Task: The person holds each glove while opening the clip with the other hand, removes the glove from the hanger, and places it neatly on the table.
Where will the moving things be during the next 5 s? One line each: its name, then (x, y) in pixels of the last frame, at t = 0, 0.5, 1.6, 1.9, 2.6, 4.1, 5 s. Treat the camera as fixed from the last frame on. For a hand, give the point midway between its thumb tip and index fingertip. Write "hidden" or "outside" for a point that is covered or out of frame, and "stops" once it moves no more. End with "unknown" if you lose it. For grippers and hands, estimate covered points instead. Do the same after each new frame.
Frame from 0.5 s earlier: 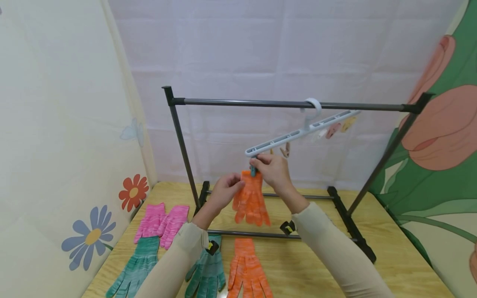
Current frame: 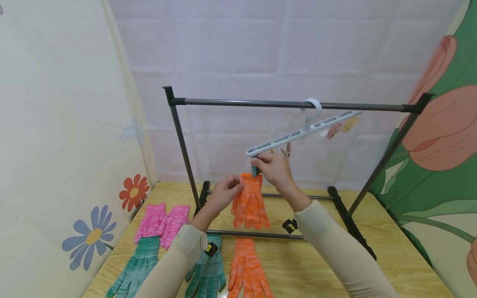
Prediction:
orange knit glove: (250, 203) (251, 208) (262, 223) (265, 228) (270, 236) (282, 264) (288, 271)
left hand: (248, 185) (249, 191) (260, 206) (263, 211) (266, 218) (277, 243) (279, 255)

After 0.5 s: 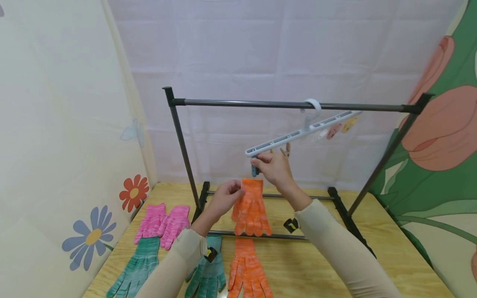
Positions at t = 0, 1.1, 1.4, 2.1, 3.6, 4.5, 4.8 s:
orange knit glove: (251, 208) (262, 223) (265, 228) (270, 236) (282, 264) (288, 271) (287, 272)
left hand: (249, 191) (260, 206) (263, 212) (266, 218) (277, 243) (279, 255) (278, 254)

